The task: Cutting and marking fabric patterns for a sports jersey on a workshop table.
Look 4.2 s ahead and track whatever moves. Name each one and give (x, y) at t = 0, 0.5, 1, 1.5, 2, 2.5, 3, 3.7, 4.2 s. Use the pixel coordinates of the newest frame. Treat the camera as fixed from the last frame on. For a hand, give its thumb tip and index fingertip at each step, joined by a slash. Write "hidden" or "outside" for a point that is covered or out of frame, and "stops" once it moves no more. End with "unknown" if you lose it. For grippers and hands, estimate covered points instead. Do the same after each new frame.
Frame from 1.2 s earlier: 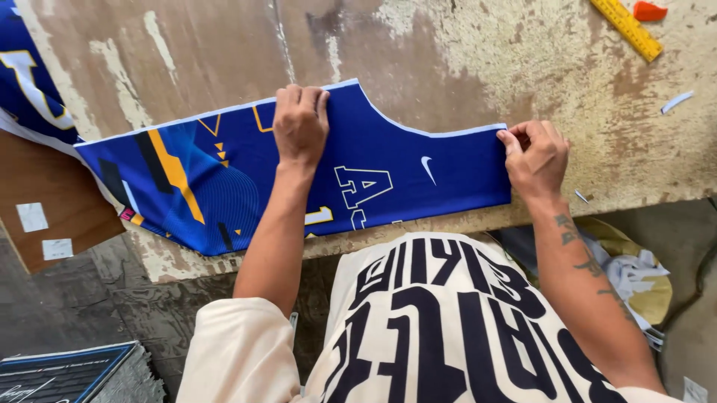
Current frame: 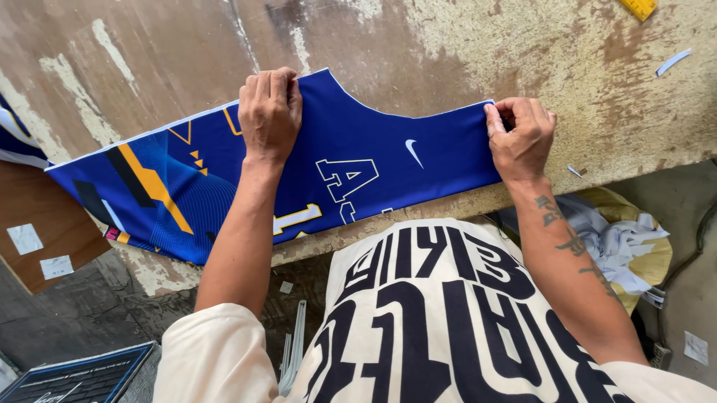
blue jersey fabric panel: (280, 168) (289, 175) (325, 158) (345, 158) (366, 172) (399, 171) (421, 164) (412, 163) (382, 171)
large metal tailor's scissors: hidden outside outside outside outside (673, 114) (585, 139) (567, 137) (542, 134)
left hand: (292, 79)/(291, 78) (294, 79)/(294, 70) (440, 150)/(436, 115) (392, 100)/(378, 77) (505, 153)/(486, 133) (523, 152)/(491, 135) (524, 153)/(489, 134) (523, 151)/(489, 132) (518, 152)/(487, 135)
right hand: (489, 105)/(497, 113) (470, 189)/(486, 160) (512, 198)/(526, 161) outside outside (715, 130)/(663, 93) (623, 149)/(583, 106) (601, 171)/(575, 120) (570, 178)/(556, 124)

